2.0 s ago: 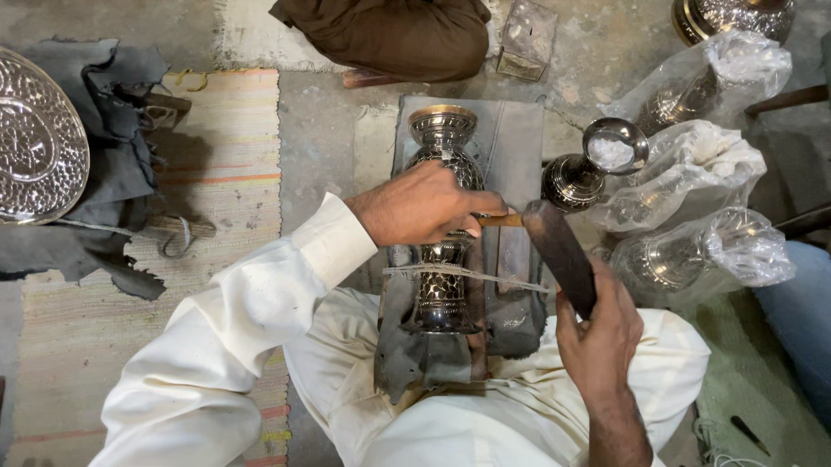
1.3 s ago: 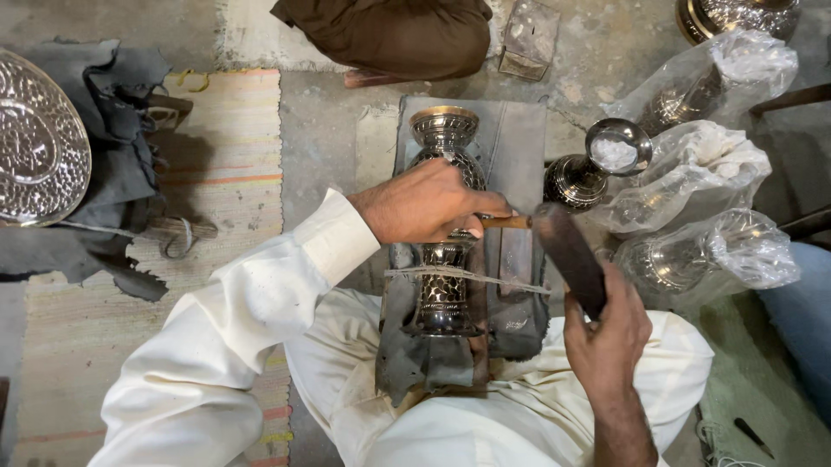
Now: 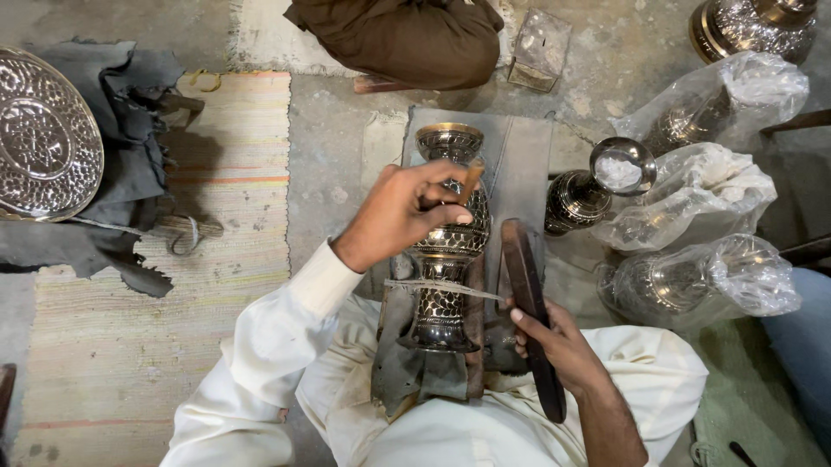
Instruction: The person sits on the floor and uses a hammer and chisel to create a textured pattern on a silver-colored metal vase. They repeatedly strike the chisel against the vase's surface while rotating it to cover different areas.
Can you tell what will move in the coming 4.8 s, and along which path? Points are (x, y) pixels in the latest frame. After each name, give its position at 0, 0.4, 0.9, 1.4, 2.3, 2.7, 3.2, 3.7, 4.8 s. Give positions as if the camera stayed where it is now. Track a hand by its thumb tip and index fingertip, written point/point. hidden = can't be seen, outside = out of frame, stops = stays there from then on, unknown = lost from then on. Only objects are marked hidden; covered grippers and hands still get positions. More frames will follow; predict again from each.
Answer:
dark wooden mallet stick: (532, 318) (538, 317) (601, 173) (589, 184) (588, 173) (599, 168) (598, 147) (605, 122) (586, 141)
right hand: (515, 313)/(506, 305) (524, 317)/(515, 298) (601, 212)/(603, 166) (592, 201)/(602, 169) (594, 184)/(596, 159) (597, 183)/(600, 153) (592, 166)/(608, 139) (597, 164)/(597, 133) (584, 154)/(587, 124)

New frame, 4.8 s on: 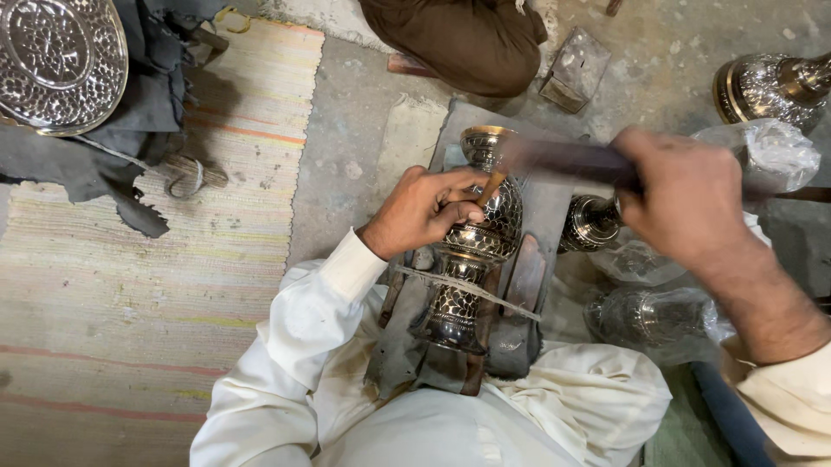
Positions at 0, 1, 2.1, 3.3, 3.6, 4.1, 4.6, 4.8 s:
small chisel with brown handle: (488, 191) (476, 188) (461, 188) (426, 270) (420, 274) (424, 226) (520, 205) (523, 204)
dark wooden mallet stick: (623, 169) (609, 134) (591, 116) (506, 341) (499, 356) (526, 330) (575, 298) (614, 248)
left hand: (479, 213)/(490, 173) (467, 211)/(478, 176) (451, 204)/(466, 175) (434, 285)/(434, 266) (425, 294)/(432, 276) (435, 248)/(438, 223) (508, 236)/(520, 197) (512, 234)/(522, 198)
right hand: (617, 181)/(628, 153) (613, 171)/(608, 138) (601, 158)/(589, 117) (499, 376)/(508, 334) (483, 370)/(490, 341) (491, 354)/(505, 351) (554, 317)/(551, 292) (581, 268)/(597, 254)

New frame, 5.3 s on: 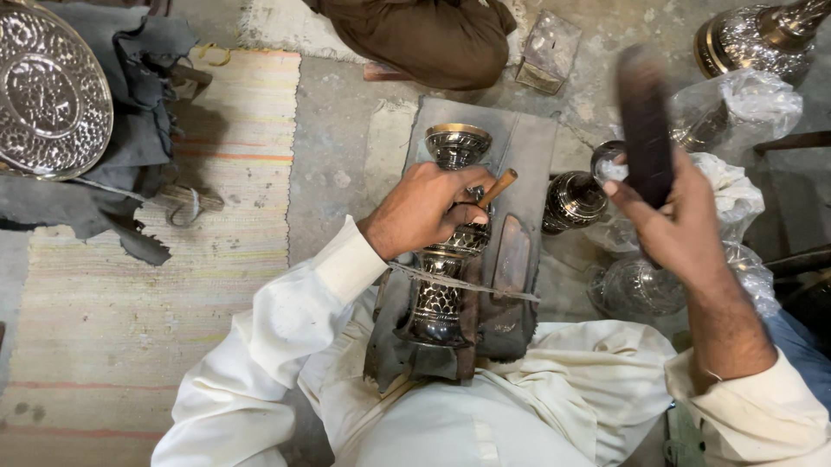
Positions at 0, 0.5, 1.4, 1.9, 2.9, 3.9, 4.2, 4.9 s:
small chisel with brown handle: (495, 191) (494, 189) (488, 189) (482, 189) (468, 191) (459, 193) (454, 193) (449, 192)
dark wooden mallet stick: (651, 149) (634, 166) (624, 150) (602, 176) (600, 152) (593, 159) (590, 139) (579, 132)
left hand: (487, 219)/(492, 186) (482, 215)/(490, 183) (475, 214)/(484, 180) (470, 213)/(480, 178) (463, 215)/(468, 179) (450, 216)/(456, 179) (450, 215)/(456, 178) (443, 212)/(447, 177)
right hand: (606, 187)/(623, 158) (605, 188)/(628, 164) (607, 190)/(629, 169) (607, 201)/(608, 165) (605, 175)/(608, 148) (599, 178)/(594, 146) (590, 149)/(589, 128) (580, 158)/(582, 128)

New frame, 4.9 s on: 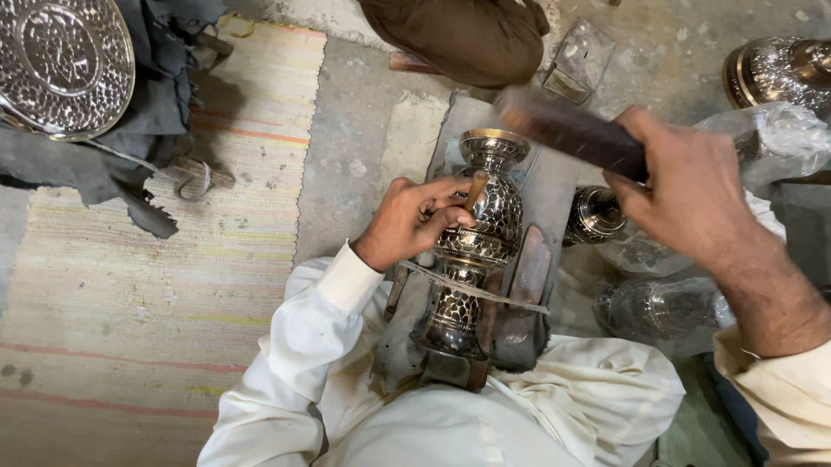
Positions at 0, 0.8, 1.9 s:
small chisel with brown handle: (474, 195) (407, 180) (419, 287)
dark wooden mallet stick: (615, 148) (614, 197) hidden
left hand: (466, 215)/(474, 180) (424, 193)/(421, 181) (444, 321)/(431, 284)
right hand: (612, 175)/(619, 144) (618, 223)/(621, 192) (501, 263)/(448, 244)

